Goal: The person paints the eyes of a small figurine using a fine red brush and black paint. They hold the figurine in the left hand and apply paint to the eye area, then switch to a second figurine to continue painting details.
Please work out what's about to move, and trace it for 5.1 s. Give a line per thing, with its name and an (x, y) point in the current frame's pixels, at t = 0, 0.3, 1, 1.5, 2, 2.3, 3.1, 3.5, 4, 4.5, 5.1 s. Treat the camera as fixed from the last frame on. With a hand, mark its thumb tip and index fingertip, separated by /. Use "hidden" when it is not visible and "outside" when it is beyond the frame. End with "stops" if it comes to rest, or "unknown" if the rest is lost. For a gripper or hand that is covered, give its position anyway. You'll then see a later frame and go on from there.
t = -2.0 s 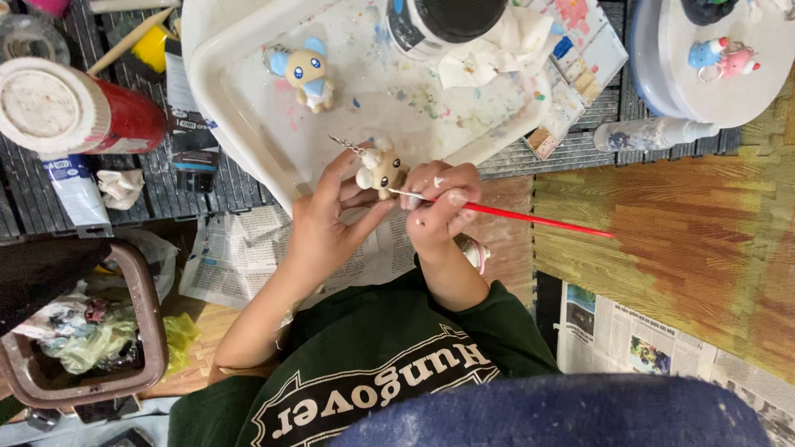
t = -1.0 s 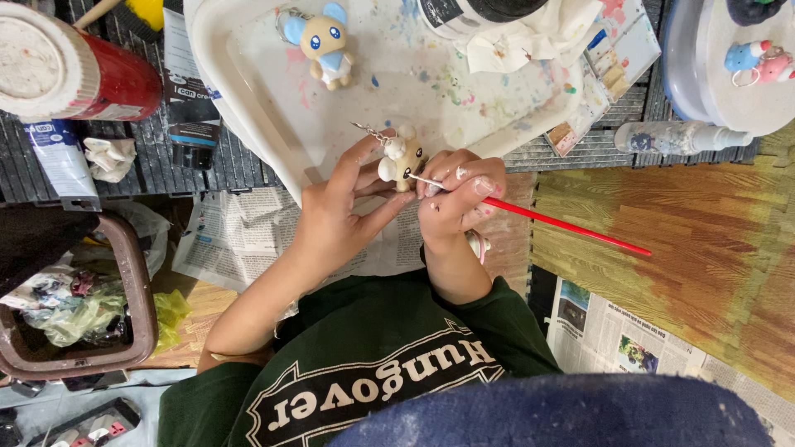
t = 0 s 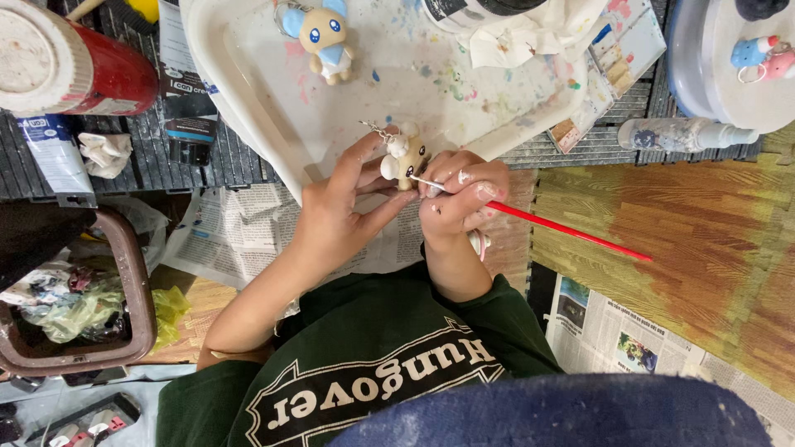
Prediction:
fine red paintbrush: (530, 217) (531, 217) (535, 218) (538, 194) (540, 206) (541, 206) (542, 205) (545, 205) (544, 205) (550, 199) (549, 199)
left hand: (412, 196)/(378, 131) (411, 199)/(379, 132) (410, 196)/(381, 130) (391, 183)/(374, 118) (397, 191)/(376, 126) (400, 193)/(377, 126) stops
right hand: (488, 189)/(463, 176) (484, 185)/(463, 175) (512, 201)/(480, 179) (539, 150)/(540, 148) (483, 179)/(469, 164) (485, 174)/(468, 165) (483, 169)/(466, 162) (482, 170)/(467, 163) (484, 169)/(467, 162) stops

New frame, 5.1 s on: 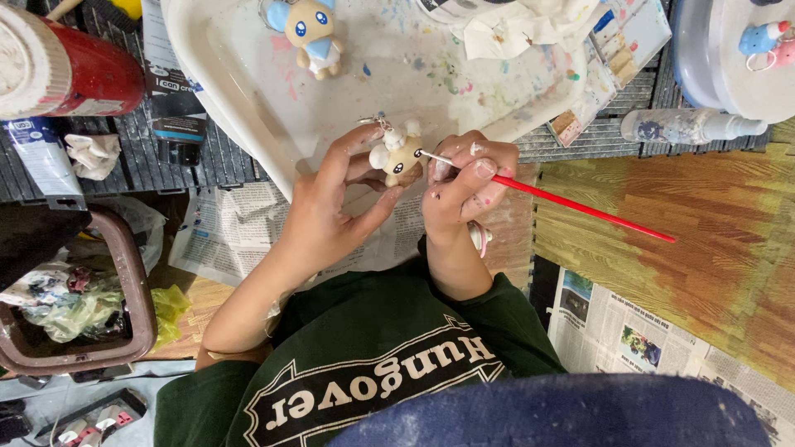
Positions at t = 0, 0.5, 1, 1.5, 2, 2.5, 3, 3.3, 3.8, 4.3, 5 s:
fine red paintbrush: (548, 196) (546, 192) (502, 194) (473, 196) (466, 198) (525, 191) (535, 146) (532, 156) (531, 171) (533, 168) (530, 179)
beige figurine keychain with white ears: (400, 156) (396, 154) (393, 156) (391, 163) (359, 164) (361, 161) (372, 149) stops
left hand: (399, 195)/(375, 125) (390, 187)/(370, 120) (380, 187)/(371, 117) (397, 205)/(368, 123) (383, 193)/(329, 134) (385, 194)/(328, 134) (397, 183)/(340, 130) (394, 177)/(335, 132) (394, 177)/(336, 132) (395, 177)/(334, 135) (395, 176)/(336, 127)
right hand: (485, 162)/(468, 156) (510, 170)/(492, 156) (486, 146)/(485, 131) (468, 139)/(452, 126) (460, 144)/(452, 128) (482, 137)/(456, 127) (463, 142)/(452, 127) (455, 145)/(447, 130) (452, 148)/(441, 131) (455, 148)/(444, 130) (501, 153)/(492, 132)

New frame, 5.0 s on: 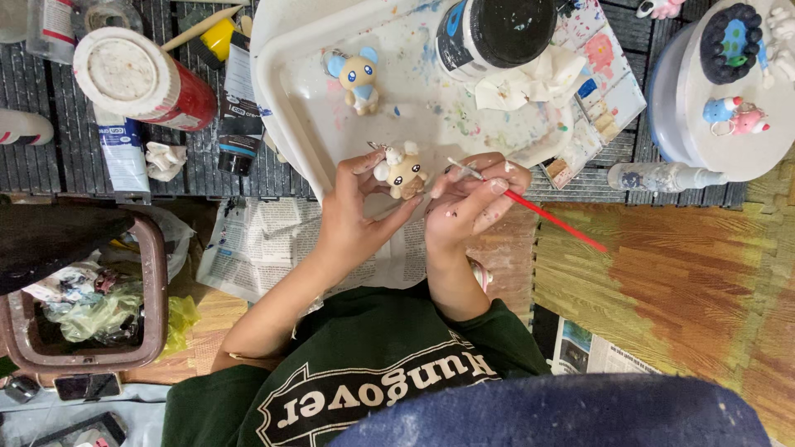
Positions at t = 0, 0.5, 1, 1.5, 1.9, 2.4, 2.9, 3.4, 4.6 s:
fine red paintbrush: (527, 205) (515, 218) (508, 215) (510, 215) (510, 213) (518, 212) (508, 216) stops
right hand: (504, 183)/(497, 168) (466, 199)/(460, 183) (444, 192)/(440, 179) (445, 191)/(441, 180) (446, 191)/(441, 180) (471, 196)/(460, 183) (453, 192)/(445, 180) stops

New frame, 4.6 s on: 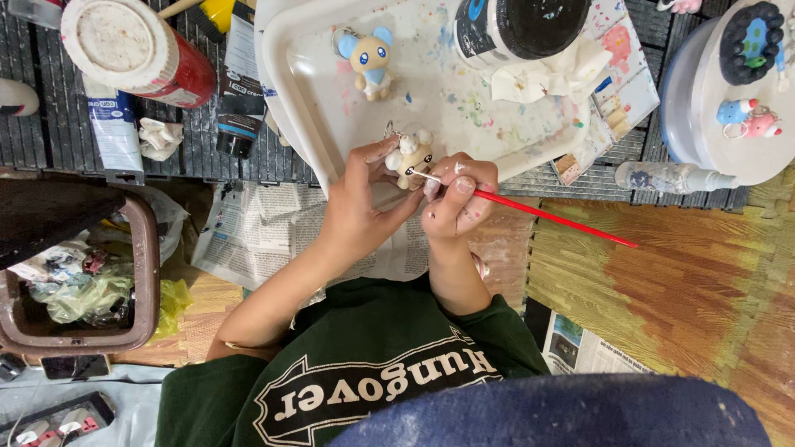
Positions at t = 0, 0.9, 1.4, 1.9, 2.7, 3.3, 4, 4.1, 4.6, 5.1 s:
left hand: (423, 190)/(390, 141) (423, 190)/(392, 140) (425, 190)/(391, 141) (424, 190)/(391, 141) (422, 194)/(399, 128) (421, 188)/(384, 131) (420, 189)/(383, 143) stops
right hand: (464, 181)/(456, 171) (465, 180)/(455, 170) (468, 180)/(457, 170) (470, 179)/(459, 171) (521, 173)/(514, 156) (501, 173)/(485, 160) (471, 185)/(469, 169) stops

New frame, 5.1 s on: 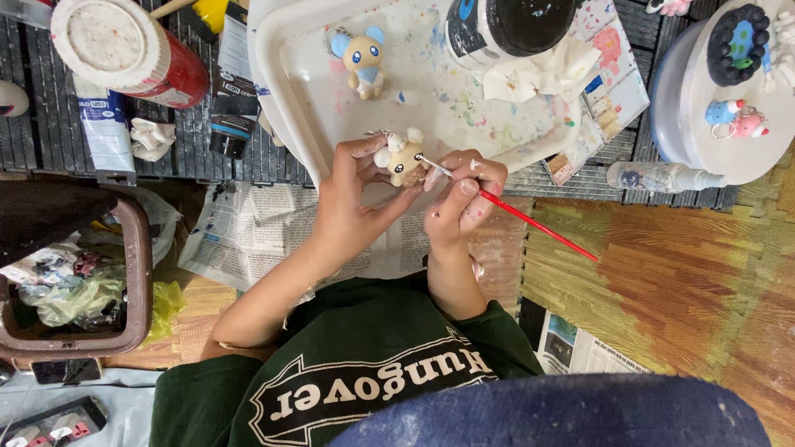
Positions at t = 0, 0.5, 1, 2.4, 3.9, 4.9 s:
fine red paintbrush: (509, 210) (510, 212) (524, 196) (496, 204) (486, 191) (486, 208)
beige figurine keychain with white ears: (404, 159) (404, 161) (406, 159) (418, 122) (464, 172) (464, 172)
beige figurine keychain with blue ears: (364, 61) (364, 61) (364, 61) (364, 61) (364, 61) (357, 90)
left hand: (416, 189)/(379, 142) (418, 189)/(379, 142) (416, 187)/(384, 130) (405, 140)/(384, 43) (373, 143)/(363, 59) (358, 125)/(357, 63)
right hand: (467, 183)/(463, 169) (468, 186)/(463, 172) (517, 168)/(509, 156) (463, 153)/(489, 137) (474, 148)/(480, 139) (482, 161)/(489, 158)

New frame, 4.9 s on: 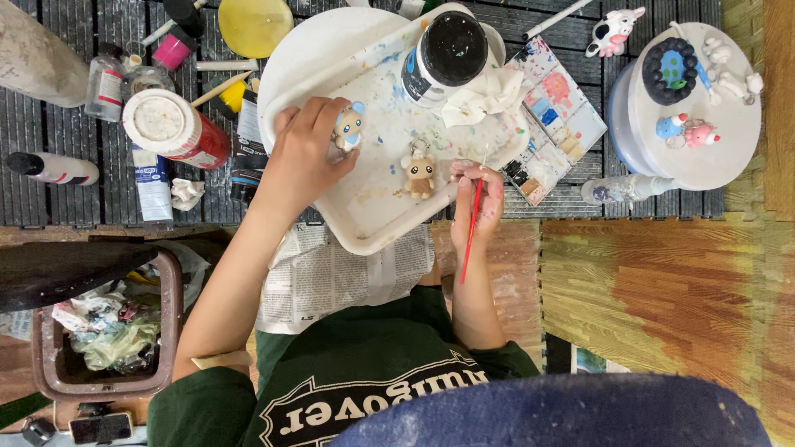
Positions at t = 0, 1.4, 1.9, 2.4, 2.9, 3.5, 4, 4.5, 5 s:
fine red paintbrush: (473, 217) (456, 223) (578, 213) (536, 206) (503, 201) (506, 209) (479, 207) (499, 200) (496, 187)
beige figurine keychain with blue ears: (348, 127) (362, 166) (375, 159) (375, 159) (375, 159) (379, 156) (364, 155) (355, 158) (374, 173)
left hand: (352, 154)/(345, 105) (364, 198)/(359, 146) (289, 214)/(283, 214) (329, 233)/(331, 217) (368, 206)/(355, 146) (386, 179)/(366, 134) (385, 178)/(338, 137) (320, 171)/(377, 151) (337, 181)/(398, 163)
right hand: (464, 177)/(469, 173) (453, 190)/(459, 187) (551, 192)/(536, 186) (511, 191)/(512, 190) (474, 189)/(480, 188) (490, 196)/(491, 194) (448, 195)/(457, 185) (481, 187)/(483, 185) (422, 182)/(428, 173)

